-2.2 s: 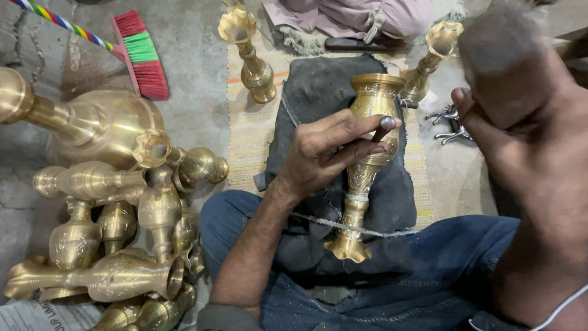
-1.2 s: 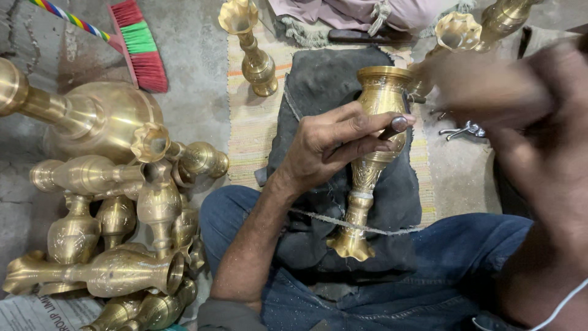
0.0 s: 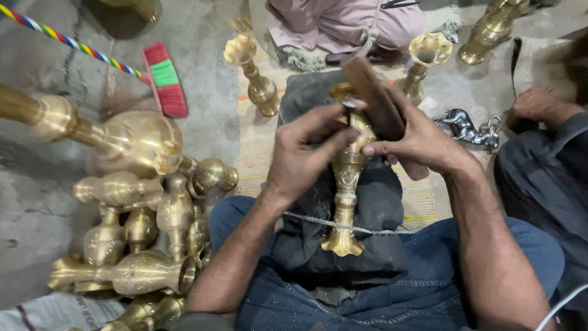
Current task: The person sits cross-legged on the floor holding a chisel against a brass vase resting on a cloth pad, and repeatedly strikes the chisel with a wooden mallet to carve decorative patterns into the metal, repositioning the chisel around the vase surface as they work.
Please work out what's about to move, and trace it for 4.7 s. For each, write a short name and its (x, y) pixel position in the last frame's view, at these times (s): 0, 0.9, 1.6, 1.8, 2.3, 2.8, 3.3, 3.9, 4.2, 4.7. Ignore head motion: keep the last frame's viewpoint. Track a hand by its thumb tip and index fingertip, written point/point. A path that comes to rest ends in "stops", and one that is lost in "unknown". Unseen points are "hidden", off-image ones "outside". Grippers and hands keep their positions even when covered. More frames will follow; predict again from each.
wooden mallet: (382, 112) (412, 109) (420, 104) (417, 110) (457, 81) (410, 102) (447, 90) (411, 104) (446, 89) (482, 68)
metal chisel: (349, 114) (367, 134) (375, 129) (370, 132) (376, 125) (373, 127) (376, 123) (369, 128) (374, 122) (374, 120)
left hand: (351, 135)/(348, 106) (358, 154)/(368, 126) (362, 150)/(372, 119) (363, 150)/(372, 119) (362, 145)/(372, 116) (365, 144)/(373, 117) (363, 144)/(373, 112) (362, 146)/(369, 121) (361, 143)/(372, 113) (361, 142)/(369, 111)
right hand: (367, 149)/(382, 76) (422, 103)/(440, 100) (424, 103)/(439, 89) (423, 104)/(440, 94) (427, 99)/(443, 87) (416, 105)/(428, 98) (416, 103)/(436, 88) (421, 108)/(437, 96) (421, 101)/(438, 92) (428, 97)/(441, 83)

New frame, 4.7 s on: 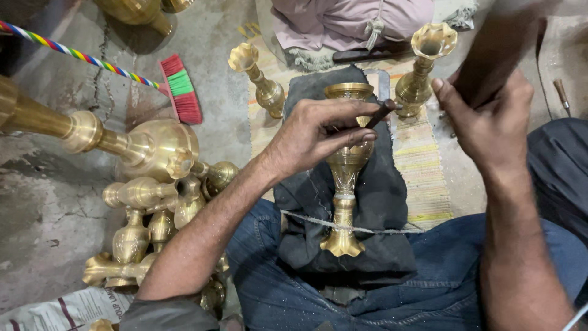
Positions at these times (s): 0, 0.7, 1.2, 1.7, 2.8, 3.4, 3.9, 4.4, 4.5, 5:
wooden mallet: (494, 53) (494, 51) (490, 56) (419, 97) (424, 92) (486, 57) (458, 73) (449, 93) (428, 93) (419, 46)
metal chisel: (379, 116) (379, 113) (377, 111) (371, 124) (377, 110) (377, 110) (377, 114) (378, 108) (372, 113) (363, 111)
left hand: (367, 139)/(374, 108) (367, 137)/(377, 107) (365, 138)/(374, 106) (362, 140)/(370, 115) (362, 135)/(373, 101) (365, 133)/(379, 102) (362, 138)/(373, 108) (362, 129)/(372, 99) (359, 135)/(370, 106) (356, 132)/(361, 101)
right hand: (437, 89)/(450, 73) (435, 93)/(453, 72) (433, 91)/(449, 91) (441, 100)/(452, 87) (439, 106)/(456, 92) (444, 89)/(465, 63) (433, 101)/(452, 75) (437, 107)/(450, 92) (445, 111)/(462, 94) (421, 63)/(439, 43)

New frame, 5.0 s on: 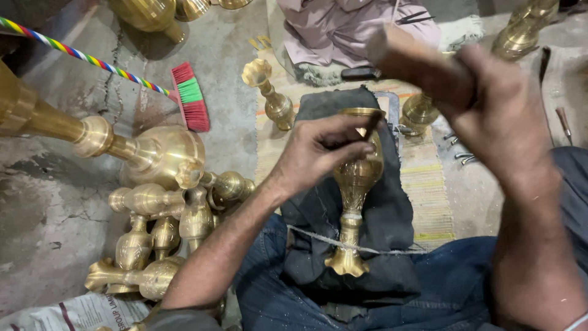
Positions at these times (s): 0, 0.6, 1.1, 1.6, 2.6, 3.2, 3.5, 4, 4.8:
wooden mallet: (427, 72) (421, 101) (412, 111) (422, 98) (377, 133) (399, 101) (407, 103) (410, 110) (439, 82)
metal chisel: (370, 130) (371, 135) (372, 138) (374, 131) (355, 159) (371, 133) (373, 132) stops
left hand: (362, 149)/(369, 120) (359, 158)/(365, 135) (364, 155)/(370, 131) (363, 152)/(368, 128) (362, 176)/(360, 155) (367, 155)/(368, 127) (370, 153)/(370, 125) (367, 152)/(367, 127) (368, 149)/(369, 132)
right hand: (429, 88)/(447, 70) (438, 109)/(453, 86) (435, 117)/(437, 84) (418, 126)/(431, 87) (371, 162)/(374, 108) (413, 131)/(417, 96) (425, 119)/(434, 94) (424, 122)/(427, 89) (418, 119)/(428, 100)

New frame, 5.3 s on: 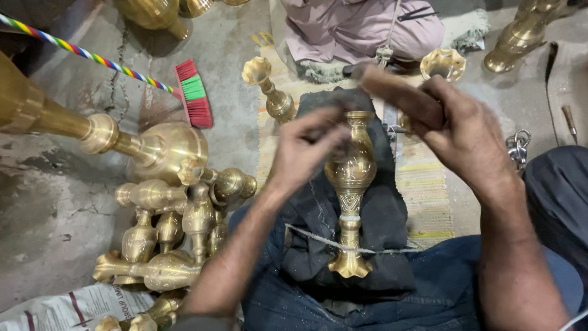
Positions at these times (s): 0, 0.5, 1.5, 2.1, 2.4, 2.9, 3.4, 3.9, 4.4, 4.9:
wooden mallet: (406, 97) (390, 115) (413, 137) (405, 134) (410, 137) (408, 137) (407, 127) (397, 134) (404, 125) (401, 96)
metal chisel: (338, 124) (326, 145) hidden hidden hidden hidden (358, 158) (361, 159) (365, 156) (348, 146)
left hand: (343, 130)/(346, 109) (342, 157)/(333, 134) (358, 167)/(350, 150) (360, 168)/(356, 154) (360, 168)/(357, 151) (361, 169)/(358, 153) (361, 170)/(358, 150) (361, 170)/(361, 150) (361, 170)/(364, 143) (356, 164)/(352, 139)
right hand: (408, 126)/(423, 93) (380, 164)/(383, 91) (426, 137)/(428, 105) (424, 132)/(431, 102) (434, 132)/(434, 108) (428, 126)/(429, 111) (424, 132)/(430, 106) (412, 130)/(425, 100) (422, 126)/(431, 96) (413, 100)/(429, 85)

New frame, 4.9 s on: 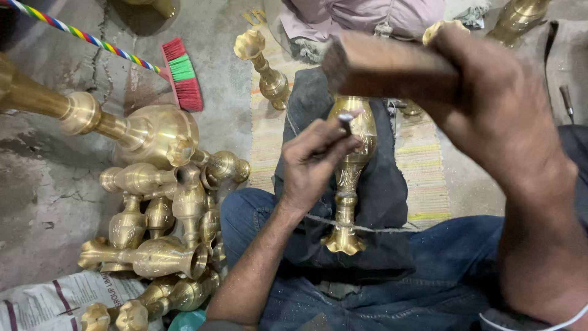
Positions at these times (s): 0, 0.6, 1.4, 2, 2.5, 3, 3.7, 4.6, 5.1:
wooden mallet: (402, 71) (407, 89) (417, 66) (434, 49) (403, 83) (440, 48) (400, 89) (405, 82) (412, 45)
metal chisel: (346, 126) (356, 132) (369, 113) (367, 107) (367, 115) (365, 110) (364, 121) (362, 118) (359, 115)
left hand: (354, 145)/(351, 118) (360, 144)/(354, 127) (370, 133)/(365, 110) (369, 133)/(363, 105) (370, 134)/(365, 112) (367, 134)/(362, 106) (367, 136)/(362, 110) stops
right hand: (415, 74)/(433, 58) (425, 86)/(442, 62) (438, 75)/(457, 58) (444, 80)/(448, 53) (433, 80)/(449, 63) (443, 73)/(442, 51) (456, 89)/(449, 61) (447, 75)/(453, 67) (436, 75)/(443, 66)

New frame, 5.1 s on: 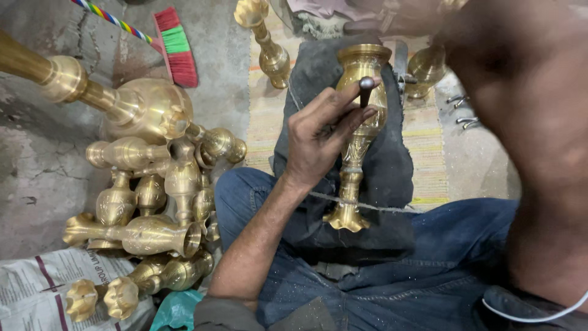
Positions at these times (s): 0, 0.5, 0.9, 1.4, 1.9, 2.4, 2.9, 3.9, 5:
wooden mallet: (427, 17) (405, 64) (406, 68) (415, 49) (403, 55) (386, 54) (389, 54) (383, 41) (395, 69)
metal chisel: (365, 93) (366, 100) (367, 102) (365, 97) (353, 101) (347, 106) (348, 107) (343, 104) (347, 111)
left hand: (367, 117)/(364, 88) (366, 117)/(363, 89) (367, 118)/(368, 91) (360, 120)/(363, 90) (366, 112)/(352, 99) (361, 113)/(345, 102) (364, 116)/(351, 100) (357, 116)/(342, 93) (360, 116)/(349, 97)
right hand: (449, 50)/(458, 40) (435, 73)/(444, 54) (436, 69)/(441, 42) (447, 64)/(456, 36) (436, 52)/(444, 18) (447, 21)/outside (440, 26)/(438, 4) (428, 31)/outside (462, 50)/(454, 19)

